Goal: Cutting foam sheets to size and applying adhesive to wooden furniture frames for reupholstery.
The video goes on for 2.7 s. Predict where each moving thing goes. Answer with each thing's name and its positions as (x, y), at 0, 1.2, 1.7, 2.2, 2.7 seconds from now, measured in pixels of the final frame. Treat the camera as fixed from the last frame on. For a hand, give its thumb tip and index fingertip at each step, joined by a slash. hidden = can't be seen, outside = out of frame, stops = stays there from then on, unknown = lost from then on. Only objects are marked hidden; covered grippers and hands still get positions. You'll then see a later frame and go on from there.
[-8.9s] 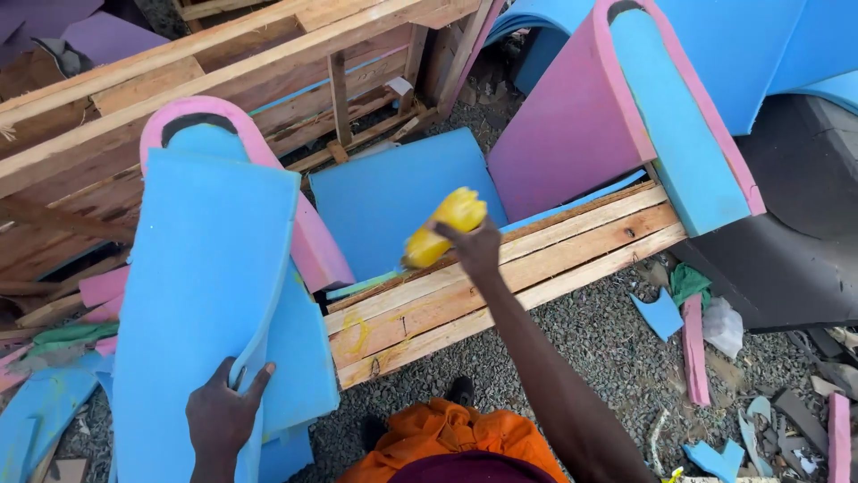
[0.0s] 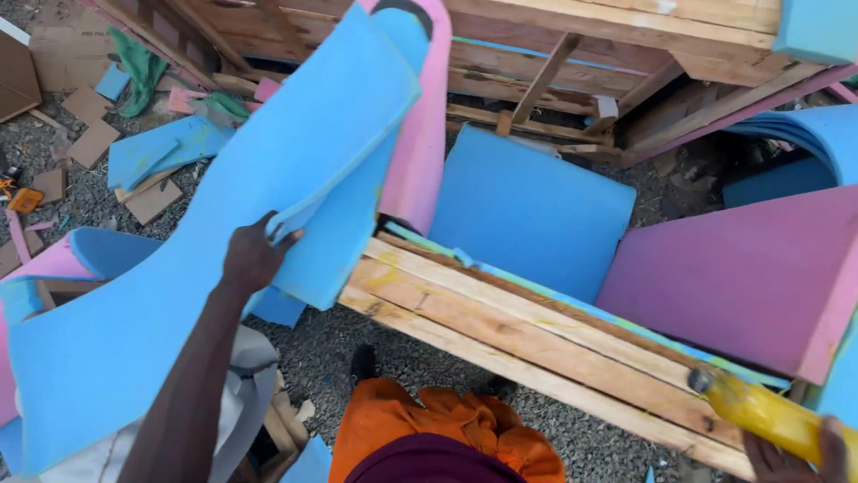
yellow glue bottle: (771, 416) (513, 381) (664, 452) (698, 389) (711, 357)
large blue foam sheet: (221, 235) (293, 148) (301, 143) (309, 137) (290, 158)
left hand: (300, 231)/(276, 208) (306, 237)/(283, 232) unknown
right hand: (796, 414)/(776, 399) (488, 366)/(558, 390) (646, 431)/(700, 475) (689, 385)/(726, 410) (704, 337)/(738, 367)

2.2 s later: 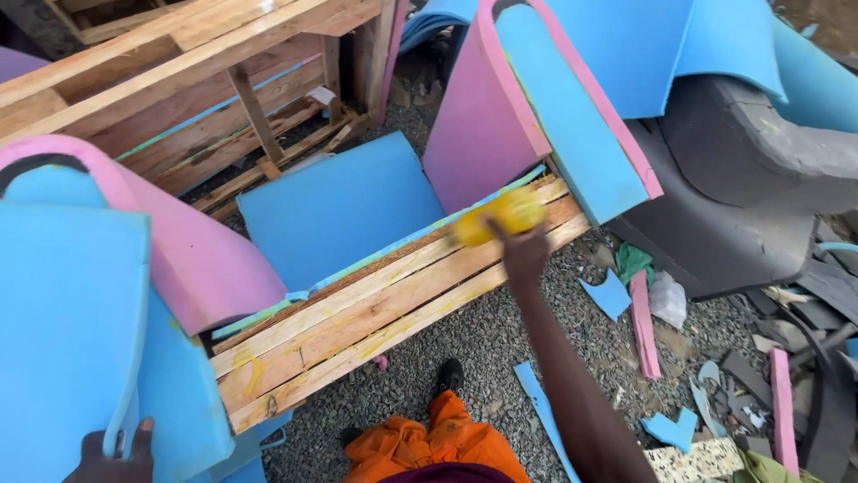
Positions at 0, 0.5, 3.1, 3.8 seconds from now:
yellow glue bottle: (499, 217) (486, 193) (493, 233) (250, 430)
large blue foam sheet: (64, 346) (55, 381) hidden outside
right hand: (490, 221)/(523, 212) (469, 187)/(506, 183) (477, 236)/(503, 229) (229, 445)/(271, 399)

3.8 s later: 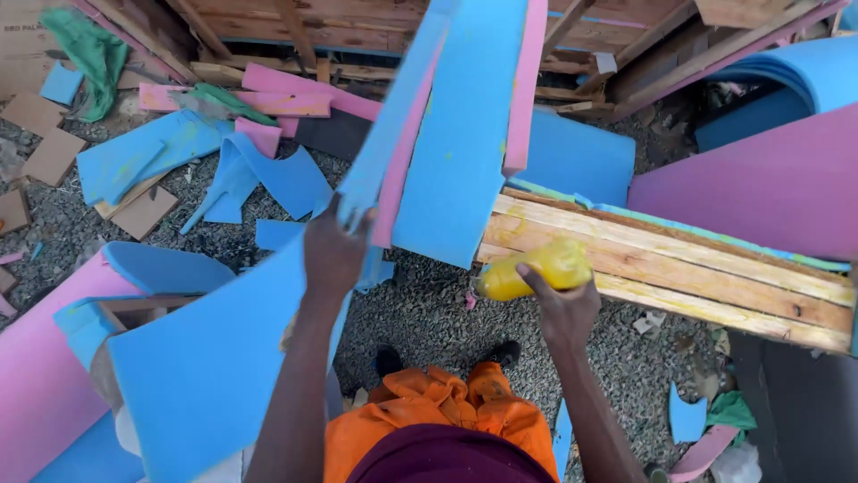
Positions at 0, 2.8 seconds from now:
yellow glue bottle: (536, 270) (397, 385)
right hand: (525, 267)/(560, 262) (382, 358)/(382, 364)

